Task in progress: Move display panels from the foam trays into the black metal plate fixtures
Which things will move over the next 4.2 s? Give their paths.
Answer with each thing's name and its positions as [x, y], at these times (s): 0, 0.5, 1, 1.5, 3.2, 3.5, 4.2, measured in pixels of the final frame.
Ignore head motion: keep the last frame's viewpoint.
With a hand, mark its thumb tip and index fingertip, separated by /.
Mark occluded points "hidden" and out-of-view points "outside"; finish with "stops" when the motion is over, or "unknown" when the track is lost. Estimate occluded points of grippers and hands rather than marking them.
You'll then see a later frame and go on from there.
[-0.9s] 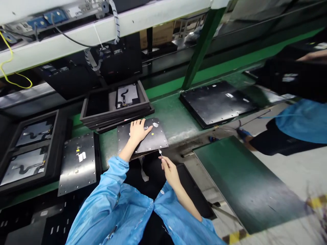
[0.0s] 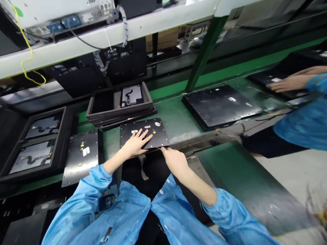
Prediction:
black plate fixture with scattered stickers: [144, 135] [140, 130] [137, 132] [136, 134] [145, 141] [145, 141] [144, 136]
thin metal pry tool: [161, 149] [155, 149] [149, 149] [144, 149] hidden hidden [187, 144]
left hand: [148, 151]/[153, 136] [139, 137]/[146, 132] [139, 134]/[146, 130] [140, 133]/[146, 128] [153, 152]/[148, 137] [151, 151]/[146, 137] [133, 144]/[123, 136]
right hand: [168, 153]/[164, 151] [146, 150]/[146, 141] unknown

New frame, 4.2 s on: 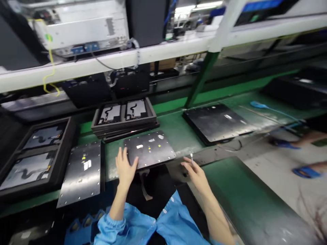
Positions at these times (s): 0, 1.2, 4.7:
black plate fixture with scattered stickers: [149, 149] [166, 158] hidden
black plate fixture with clustered stickers: [82, 171] [82, 171] [98, 181]
left hand: [138, 157]/[128, 148] [145, 148]/[144, 144] [118, 198]/[114, 185]
right hand: [184, 162]/[183, 157] [185, 173]/[185, 178] unknown

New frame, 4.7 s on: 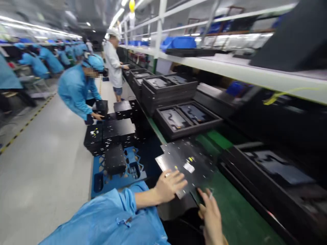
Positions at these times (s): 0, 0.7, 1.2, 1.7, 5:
black plate fixture with clustered stickers: [186, 165] [213, 220] outside outside [236, 221]
left hand: [176, 189]/[185, 182] [180, 212]/[189, 223] outside/[259, 240] outside unknown

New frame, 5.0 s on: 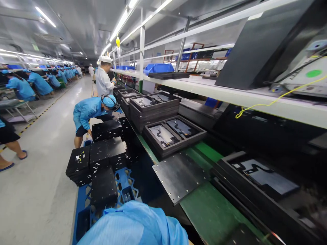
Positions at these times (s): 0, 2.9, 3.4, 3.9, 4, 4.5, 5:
thin metal pry tool: hidden hidden hidden outside [273, 230] [249, 235] outside
display panel with flex cable: hidden hidden hidden hidden outside outside [180, 241]

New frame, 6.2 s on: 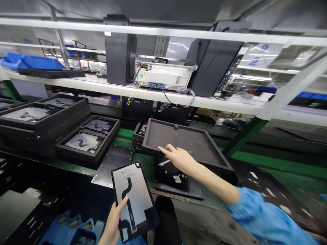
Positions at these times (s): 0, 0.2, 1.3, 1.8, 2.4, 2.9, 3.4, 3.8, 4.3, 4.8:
plain black plate fixture: [112, 164] [112, 164] [112, 164] [112, 164] [112, 164] [112, 164] [118, 164] [117, 173] [141, 199] [183, 179]
thin metal pry tool: [165, 162] [149, 139] hidden [209, 159] [188, 224] [206, 224] [186, 224] [140, 192] [157, 209] [176, 201]
display panel with flex cable: [134, 200] [132, 202] hidden [170, 132] stops
dark foam tray: [184, 144] [164, 135] [162, 133] [162, 133] [161, 132] [164, 133] stops
left hand: [128, 196]/[126, 194] [125, 201]/[124, 199] [149, 179]/[148, 174] [151, 179]/[152, 176] [166, 131]/[160, 126] [167, 136]/[163, 128] [129, 184]/[120, 166] [124, 201]/[122, 180] [132, 228]/[141, 215] [151, 185]/[165, 183]
right hand: [174, 155]/[160, 148] [153, 138]/[147, 134] unknown

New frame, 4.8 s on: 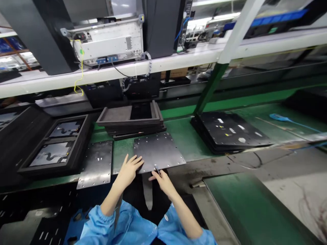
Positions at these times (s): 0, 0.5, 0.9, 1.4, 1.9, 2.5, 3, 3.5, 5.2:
plain black plate fixture: [158, 152] [160, 149] [160, 149] [158, 148] [155, 148] [154, 149] [153, 145] [152, 142] [149, 157]
thin metal pry tool: [157, 171] [172, 173] [175, 168] [175, 162] [174, 162] [176, 159] [167, 158] [159, 160] hidden
left hand: [134, 168]/[146, 161] [159, 138]/[157, 135] [162, 137]/[161, 135] [160, 135]/[159, 134] [160, 135]/[159, 135] [159, 161]/[164, 148] [153, 149]/[160, 145] [154, 148]/[159, 143] [127, 157]/[137, 160]
right hand: [152, 171]/[154, 174] [174, 176]/[168, 177] [177, 169]/[173, 169] [176, 162]/[172, 166] [177, 161]/[171, 164] [174, 161]/[174, 164] [166, 161]/[169, 159] [159, 156]/[159, 154] unknown

